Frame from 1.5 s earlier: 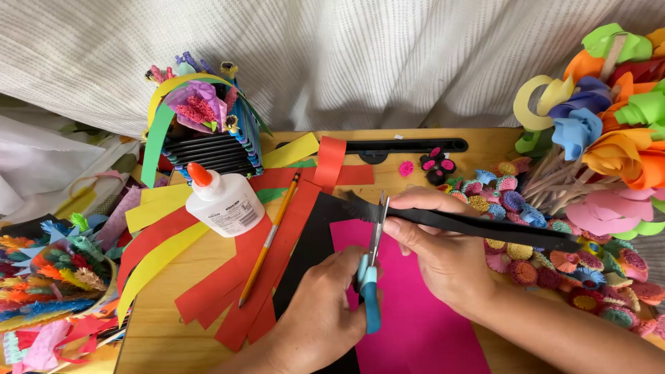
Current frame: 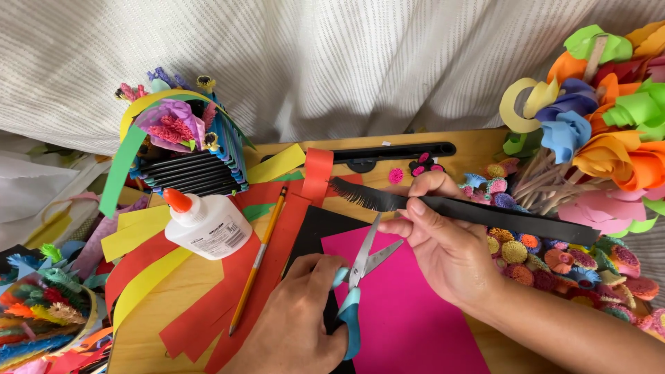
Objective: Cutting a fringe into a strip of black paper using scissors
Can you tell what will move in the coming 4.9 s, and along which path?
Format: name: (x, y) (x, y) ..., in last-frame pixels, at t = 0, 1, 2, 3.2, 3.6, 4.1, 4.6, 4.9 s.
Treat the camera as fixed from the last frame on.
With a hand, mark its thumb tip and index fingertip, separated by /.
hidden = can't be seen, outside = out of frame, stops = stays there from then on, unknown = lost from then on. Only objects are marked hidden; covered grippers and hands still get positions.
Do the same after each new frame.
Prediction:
black paper strip: (465, 211) (452, 213) (428, 225) (422, 223) (419, 226) stops
left hand: (335, 326)/(348, 270) (337, 321)/(347, 272) (340, 321)/(349, 282) (339, 322)/(348, 282) (340, 323)/(346, 287) (339, 322)/(348, 281) stops
right hand: (413, 202)/(414, 195) (399, 212)/(405, 204) (379, 235)/(386, 220) (383, 235)/(386, 221) (380, 240)/(380, 227) stops

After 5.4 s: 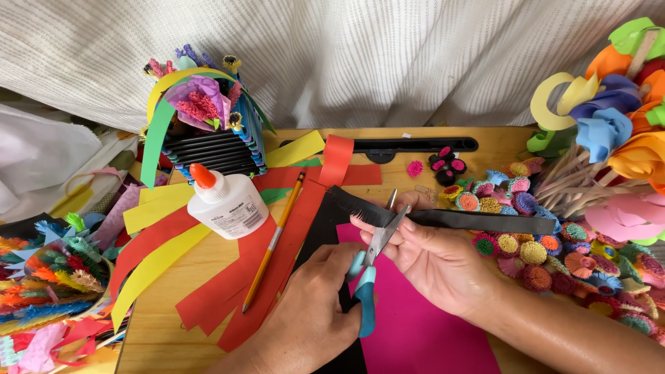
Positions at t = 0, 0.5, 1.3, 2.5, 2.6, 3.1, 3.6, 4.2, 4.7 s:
right hand: (402, 226)/(396, 206) (402, 224)/(378, 219) (404, 222)/(372, 216) (404, 222)/(381, 216) (404, 224)/(394, 207) (412, 224)/(406, 227) (410, 228)/(400, 224) (413, 227)/(406, 207) (412, 225)/(413, 212)

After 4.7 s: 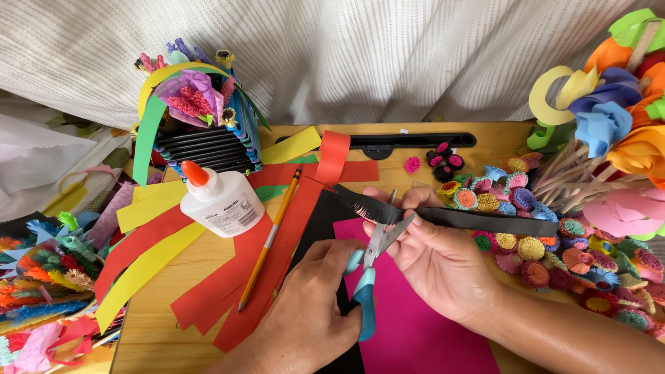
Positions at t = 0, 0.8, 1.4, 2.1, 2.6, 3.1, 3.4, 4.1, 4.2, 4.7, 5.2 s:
left hand: (355, 310)/(367, 257) (351, 306)/(362, 253) (342, 304)/(354, 244) (349, 309)/(362, 251) (349, 309)/(364, 256) stops
right hand: (409, 222)/(409, 209) (409, 220)/(412, 209) (403, 231)/(407, 218) (409, 226)/(420, 219) stops

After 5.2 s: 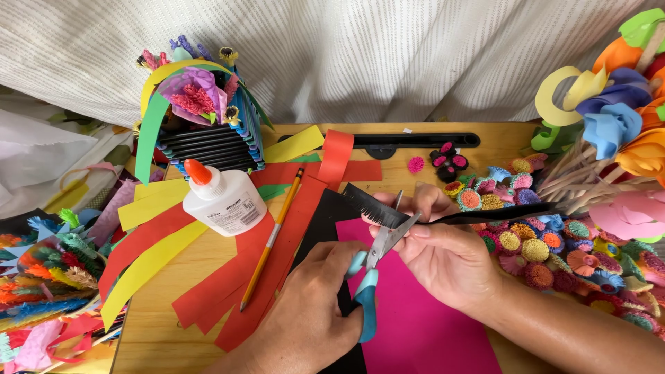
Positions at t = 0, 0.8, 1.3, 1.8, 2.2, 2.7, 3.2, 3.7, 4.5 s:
left hand: (354, 312)/(368, 258) (362, 298)/(367, 259) (352, 306)/(365, 260) (355, 309)/(369, 259) (354, 307)/(368, 256) (354, 308)/(369, 256) (353, 307)/(370, 257) stops
right hand: (413, 235)/(427, 223) (413, 213)/(408, 200) (411, 211)/(414, 198) (408, 218)/(415, 207) (404, 222)/(411, 212) stops

